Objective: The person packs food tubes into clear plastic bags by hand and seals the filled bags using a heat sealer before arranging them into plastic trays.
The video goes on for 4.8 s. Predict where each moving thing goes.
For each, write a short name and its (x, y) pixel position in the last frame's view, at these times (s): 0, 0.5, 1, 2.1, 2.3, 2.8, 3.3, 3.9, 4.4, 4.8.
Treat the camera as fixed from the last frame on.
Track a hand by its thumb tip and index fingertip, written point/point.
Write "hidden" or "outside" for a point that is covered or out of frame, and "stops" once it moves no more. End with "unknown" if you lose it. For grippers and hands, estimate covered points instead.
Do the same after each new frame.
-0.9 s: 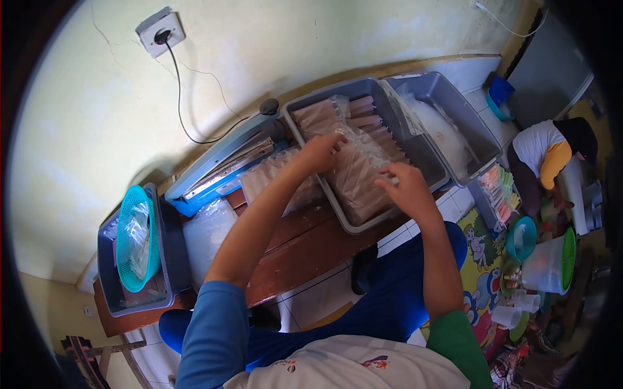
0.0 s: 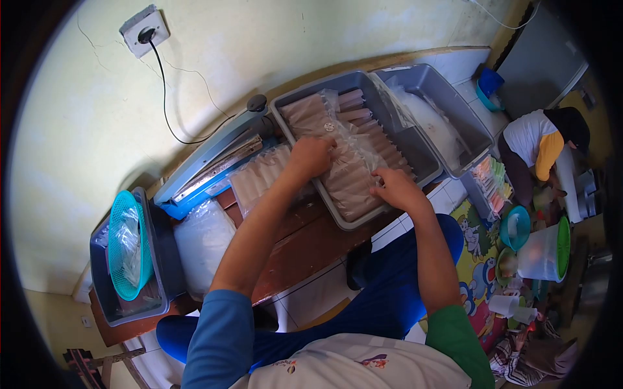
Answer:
empty clear plastic bag: (209, 251) (209, 251) (209, 251) (209, 251) (209, 251) (218, 258) (217, 238) (227, 244) (237, 240) (238, 233)
left hand: (335, 155)/(332, 147) (329, 152)/(329, 145) (253, 235)/(251, 223) (218, 281)/(217, 253) (221, 279)/(217, 252) (221, 275)/(216, 257) (216, 262)/(216, 261) (228, 268)/(218, 265) (222, 269)/(221, 264) (223, 267)/(223, 259)
right hand: (374, 190)/(376, 174) (383, 163)/(385, 157) (302, 197)/(300, 190) (236, 274)/(224, 260) (239, 274)/(229, 264) (231, 255)/(228, 252) (244, 237)/(241, 235) (238, 274)/(225, 269) (232, 262)/(220, 250) (233, 253)/(217, 231)

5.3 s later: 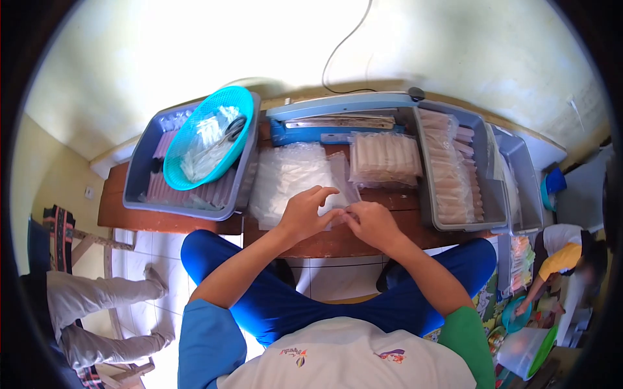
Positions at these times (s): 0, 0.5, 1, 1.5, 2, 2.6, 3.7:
empty clear plastic bag: (337, 185) (343, 167) (343, 167) hidden hidden hidden hidden
bunch of brown food tubes: (464, 135) (464, 135) (464, 135) (463, 136) (459, 142) (458, 146) (475, 171)
left hand: (340, 211)/(337, 192) (439, 172)/(440, 159) (464, 149)/(465, 142) (458, 134)/(461, 127) (454, 143)/(455, 134) (452, 148)/(459, 139) (464, 172)/(472, 162)
right hand: (349, 216)/(352, 214) (466, 170)/(467, 172) (474, 154)/(474, 150) (469, 143)/(469, 130) (462, 151)/(464, 134) (463, 157)/(463, 142) (483, 185)/(484, 172)

